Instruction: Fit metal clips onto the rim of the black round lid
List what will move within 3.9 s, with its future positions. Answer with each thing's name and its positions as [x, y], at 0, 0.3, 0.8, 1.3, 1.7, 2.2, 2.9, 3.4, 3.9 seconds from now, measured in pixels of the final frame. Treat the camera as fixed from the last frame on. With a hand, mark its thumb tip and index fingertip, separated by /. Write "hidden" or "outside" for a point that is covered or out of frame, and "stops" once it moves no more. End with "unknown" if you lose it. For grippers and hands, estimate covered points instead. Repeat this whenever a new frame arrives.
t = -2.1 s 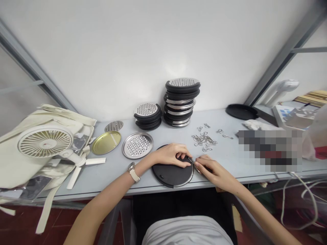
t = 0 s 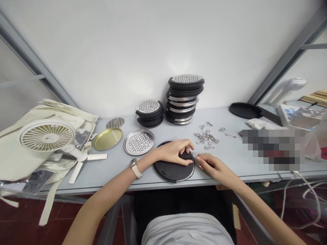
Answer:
left hand: [192, 164]/[195, 151] [190, 162]/[194, 156] [190, 161]/[195, 156] [190, 161]/[195, 156] [192, 161]/[194, 157] [190, 161]/[194, 157] [190, 161]/[192, 156] [191, 161]/[190, 157] [191, 161]/[188, 158]

